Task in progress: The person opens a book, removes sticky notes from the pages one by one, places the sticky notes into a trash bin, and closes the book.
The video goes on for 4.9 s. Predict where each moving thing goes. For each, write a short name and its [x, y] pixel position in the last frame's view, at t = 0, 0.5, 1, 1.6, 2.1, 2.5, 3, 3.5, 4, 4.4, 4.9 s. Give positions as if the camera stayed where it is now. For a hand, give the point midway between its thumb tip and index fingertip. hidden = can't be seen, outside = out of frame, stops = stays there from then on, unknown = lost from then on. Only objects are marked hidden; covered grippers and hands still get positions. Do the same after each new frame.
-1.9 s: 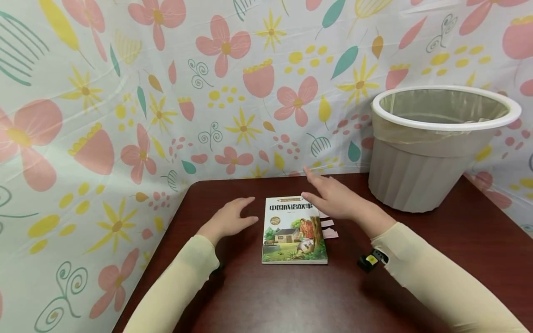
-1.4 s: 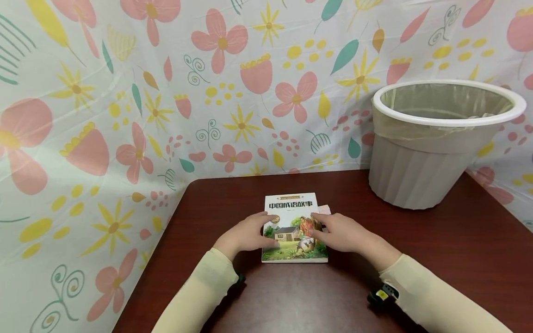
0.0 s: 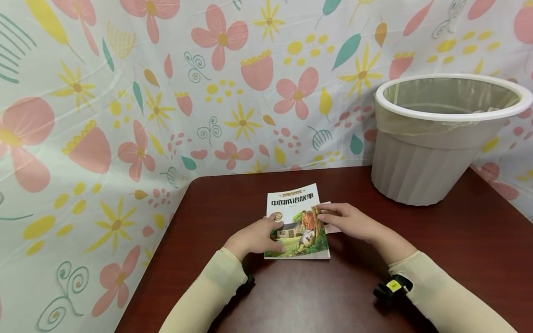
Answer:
illustrated Chinese storybook: [297, 223] [298, 221] [295, 222] [283, 221] [276, 221] stops
left hand: [294, 235] [299, 228] [293, 212] [266, 189] [251, 195] [242, 203] [246, 215] [259, 221] [263, 221] [269, 210] [296, 182]
right hand: [325, 213] [327, 201] [305, 196] [269, 207] [260, 216] [272, 229] [269, 245] [268, 250] [282, 254] [299, 263] [301, 266]

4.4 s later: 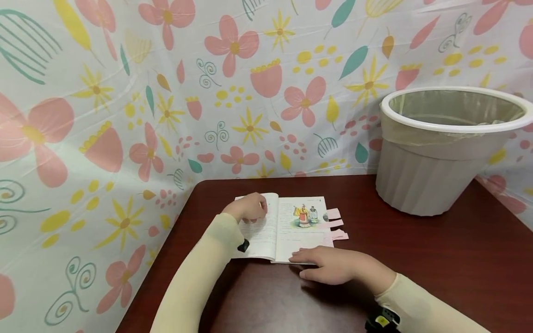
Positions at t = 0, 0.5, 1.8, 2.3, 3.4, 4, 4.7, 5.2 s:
pink sticky note: [335, 224] [335, 224] [335, 224] [335, 224] [330, 223] [329, 222] [323, 224] [321, 227]
left hand: [273, 214] [301, 187] [299, 205] [300, 208] stops
right hand: [302, 267] [304, 270] [316, 255] [347, 216] [339, 222] [336, 224] [333, 228] [330, 232]

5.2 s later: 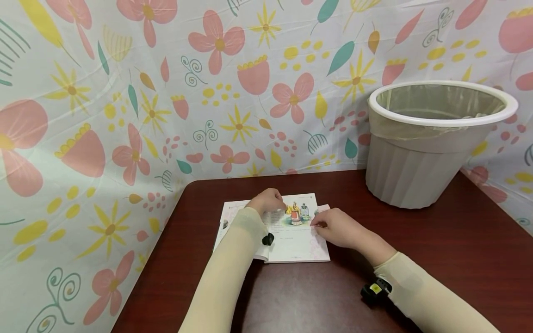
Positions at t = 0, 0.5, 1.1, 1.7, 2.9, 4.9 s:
pink sticky note: [313, 225] [311, 227] [307, 231] [305, 230] [322, 215] hidden
right hand: [322, 228] [320, 231] [317, 236] [313, 232] [330, 208] unknown

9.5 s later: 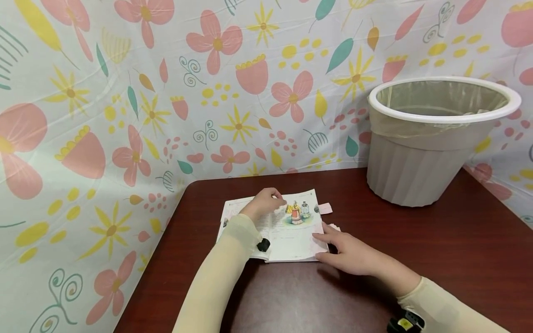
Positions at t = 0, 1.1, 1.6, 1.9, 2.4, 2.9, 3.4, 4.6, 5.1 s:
illustrated Chinese storybook: [272, 228] [272, 228] [274, 229] [280, 229] [285, 228] [284, 229] [282, 229] [278, 229] [277, 228]
left hand: [292, 202] [285, 196] [275, 214] [270, 222] [263, 228] [254, 230] [243, 229] [248, 225] [249, 225]
right hand: [322, 245] [320, 219] [325, 216] [332, 208] [314, 202] [282, 215] [270, 237] [267, 254] [277, 257]

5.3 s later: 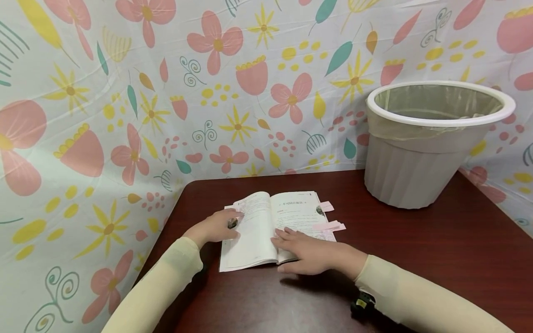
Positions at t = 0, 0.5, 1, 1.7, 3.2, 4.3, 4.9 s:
left hand: [250, 225] [257, 222] [272, 212] [283, 201] [312, 215] stops
right hand: [284, 255] [303, 253] [309, 257] [314, 257] [342, 226] [339, 228] [337, 230]

